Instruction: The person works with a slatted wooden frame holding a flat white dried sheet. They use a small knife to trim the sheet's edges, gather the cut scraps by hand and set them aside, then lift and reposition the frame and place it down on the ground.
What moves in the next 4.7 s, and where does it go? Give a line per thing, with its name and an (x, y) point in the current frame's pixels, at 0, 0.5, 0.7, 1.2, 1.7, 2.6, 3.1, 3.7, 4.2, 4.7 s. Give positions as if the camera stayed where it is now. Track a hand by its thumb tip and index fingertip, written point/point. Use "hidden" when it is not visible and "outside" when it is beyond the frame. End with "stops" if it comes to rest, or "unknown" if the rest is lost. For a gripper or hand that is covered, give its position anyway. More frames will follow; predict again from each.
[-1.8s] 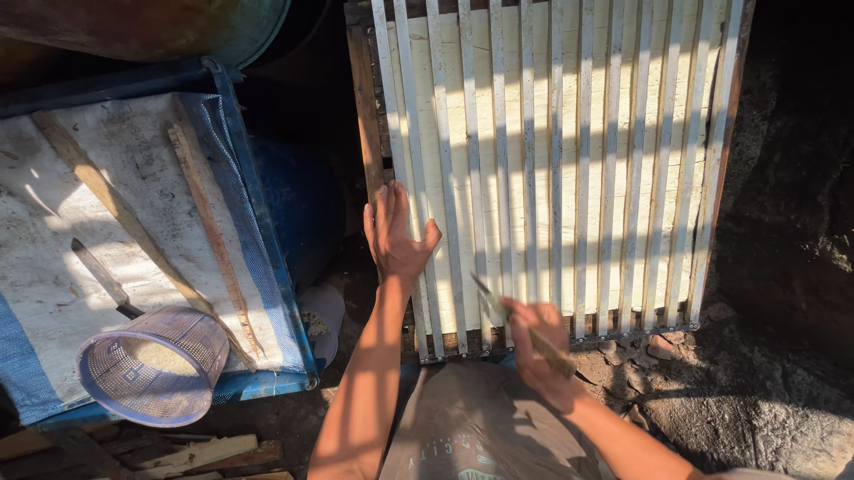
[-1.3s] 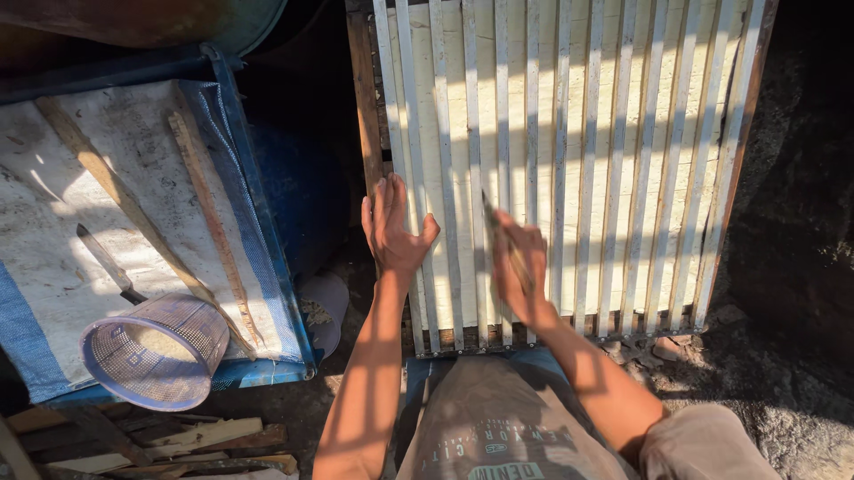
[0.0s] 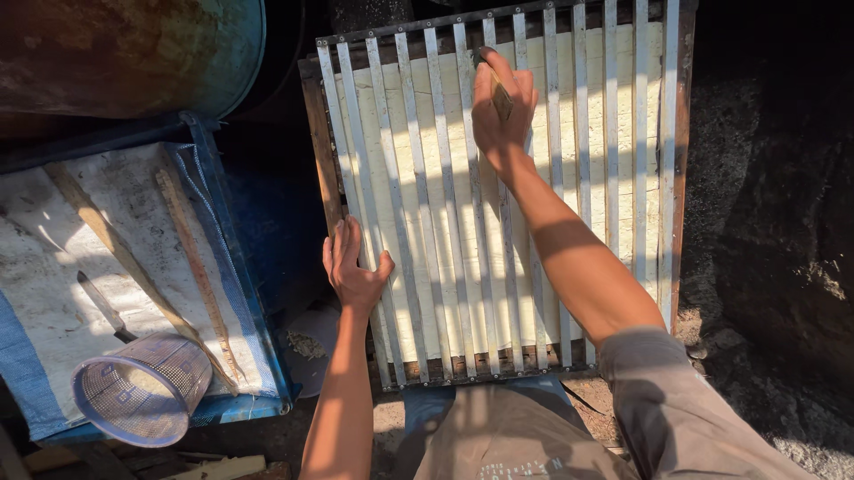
small wooden-handled knife: (494, 83) (549, 395) (539, 159) (557, 383) (543, 89) (582, 157) (641, 199) (636, 386) (645, 60) (695, 358)
left hand: (383, 254)/(353, 220) (379, 257)/(349, 221) (375, 256)/(346, 220) (374, 258)/(345, 223) (367, 256)/(338, 222) (365, 258)/(336, 221) (364, 254)/(334, 219) stops
right hand: (485, 73)/(487, 54) (535, 391)/(526, 370) (531, 166)/(529, 142) (537, 369)/(532, 349) (530, 84)/(532, 65) (563, 156)/(558, 138) (619, 202)/(617, 180) (617, 383)/(610, 361) (627, 49)/(626, 32) (671, 351)/(659, 335)

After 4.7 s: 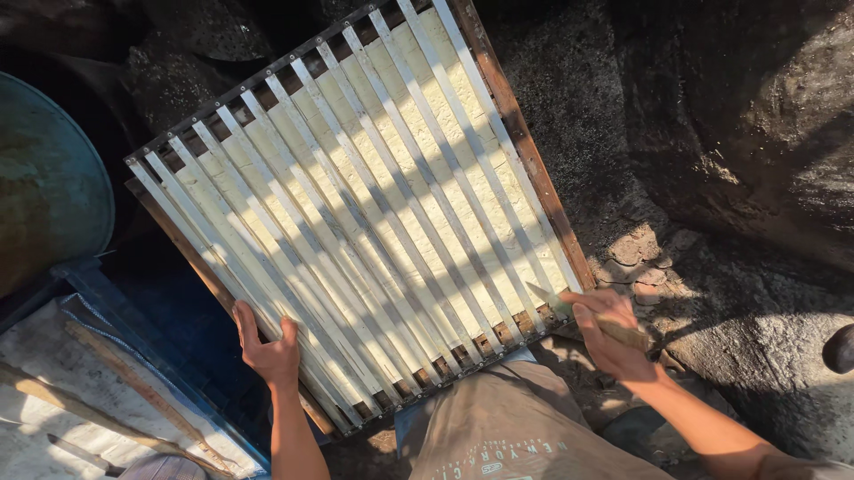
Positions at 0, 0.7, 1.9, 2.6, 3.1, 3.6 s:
small wooden-handled knife: (587, 316) (561, 253) outside (132, 414) (109, 439) (109, 439)
slatted metal cutting guide: (363, 217) (363, 217) (69, 301) (283, 284) (292, 282) hidden
purple plastic strainer basket: (163, 471) (163, 471) (163, 471) (163, 471) outside (218, 466)
left hand: (283, 320)/(240, 302) (281, 321)/(239, 303) (297, 403)/(303, 382) (332, 350)/(344, 339) (327, 361)/(340, 345) outside/(251, 475)
right hand: (577, 310)/(565, 297) (554, 249)/(545, 237) outside (165, 419)/(146, 389) (169, 468)/(162, 430) (219, 421)/(201, 401)

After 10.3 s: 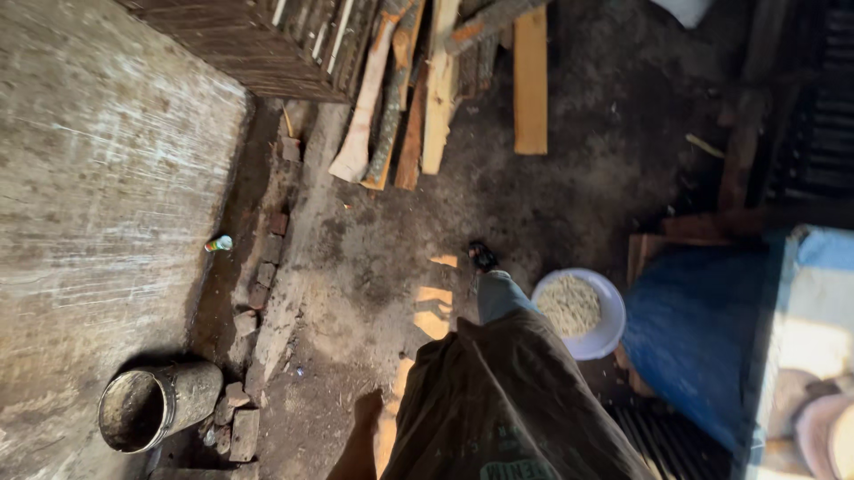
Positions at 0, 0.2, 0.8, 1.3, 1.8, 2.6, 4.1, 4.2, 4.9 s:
left hand: (390, 373)/(391, 379) (366, 329)/(360, 317) (253, 129)/(255, 141) outside/(186, 15) (193, 16)/(208, 50) (198, 151)/(226, 167) (734, 421)/(718, 398) (749, 449)/(722, 420) outside

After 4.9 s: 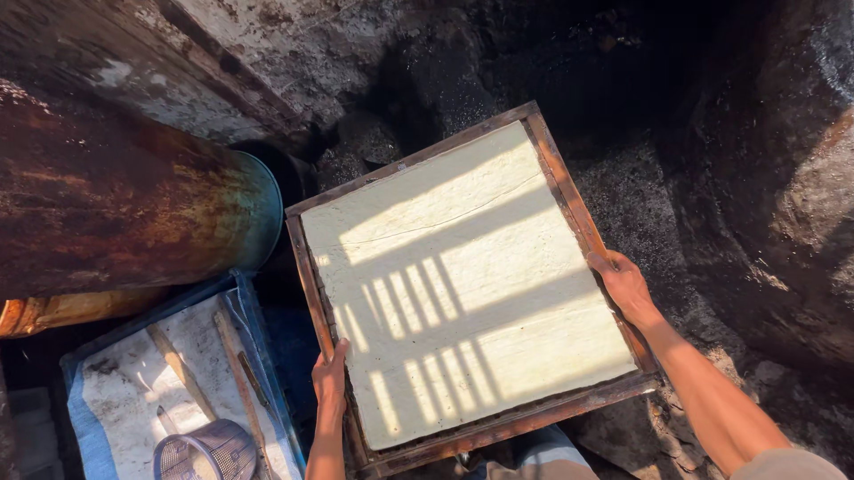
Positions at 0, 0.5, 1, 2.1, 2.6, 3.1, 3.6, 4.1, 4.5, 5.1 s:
small wooden-handled knife: (252, 379) (252, 379) (272, 359) (537, 141) (524, 144) (456, 180) (353, 221) (328, 223) (466, 198) (459, 213)
wooden tray with white sheet: (463, 288) (474, 267) (458, 255) stops
thin trimmed sheet scraps: hidden hidden hidden hidden hidden hidden hidden hidden (359, 204) (410, 215)
left hand: (344, 343)/(343, 343) (361, 325)/(366, 345) (286, 354)/(273, 356) (492, 143)/(485, 119) (521, 118)/(524, 110) (451, 149)/(452, 142) (348, 196)/(347, 189) (315, 196)/(324, 196) (365, 205)/(349, 192) (400, 247)/(397, 243)
right hand: (592, 257)/(596, 261) (625, 234)/(632, 243) (485, 292)/(491, 272) (534, 165)/(548, 146) (520, 165)/(532, 139) (456, 198)/(463, 175) (358, 238)/(364, 215) (340, 239)/(344, 220) (491, 215)/(481, 215) (487, 210)/(476, 209)

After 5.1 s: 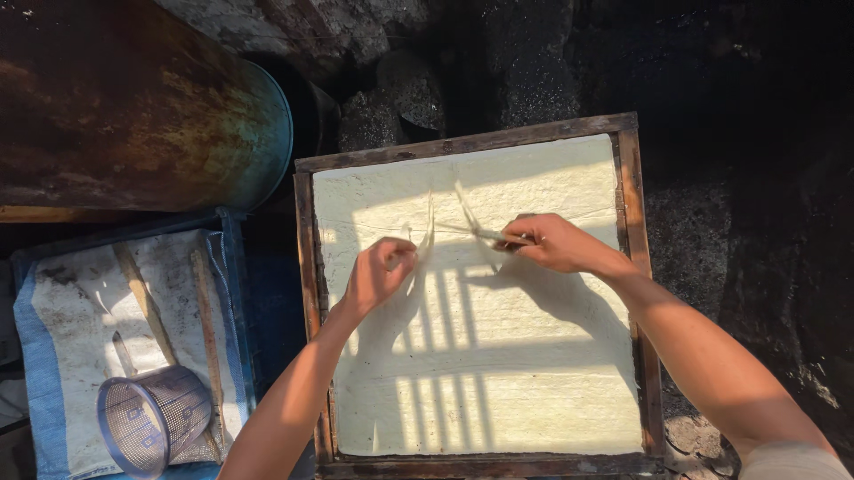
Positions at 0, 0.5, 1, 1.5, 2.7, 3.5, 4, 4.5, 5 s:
small wooden-handled knife: (488, 235) (449, 169) (348, 183) (354, 197) (382, 430) (522, 371) (589, 398) (597, 394) (615, 382)
thin trimmed sheet scraps: (432, 229) (472, 285) (438, 324) (438, 324) (438, 324) (438, 324) (438, 324) (467, 311) (460, 313)
left hand: (410, 251)/(407, 244) (475, 330)/(475, 303) (340, 200)/(326, 192) (336, 193)/(335, 187) (363, 425)/(360, 421) (376, 392)/(367, 381) (405, 289)/(355, 276) (459, 281)/(439, 246) (411, 205)/(373, 177)
right hand: (522, 239)/(508, 232) (457, 195)/(457, 170) (358, 191)/(357, 172) (365, 208)/(366, 191) (397, 437)/(390, 415) (534, 375)/(509, 366) (602, 397)/(572, 378) (619, 400)/(585, 379) (629, 394)/(594, 367)

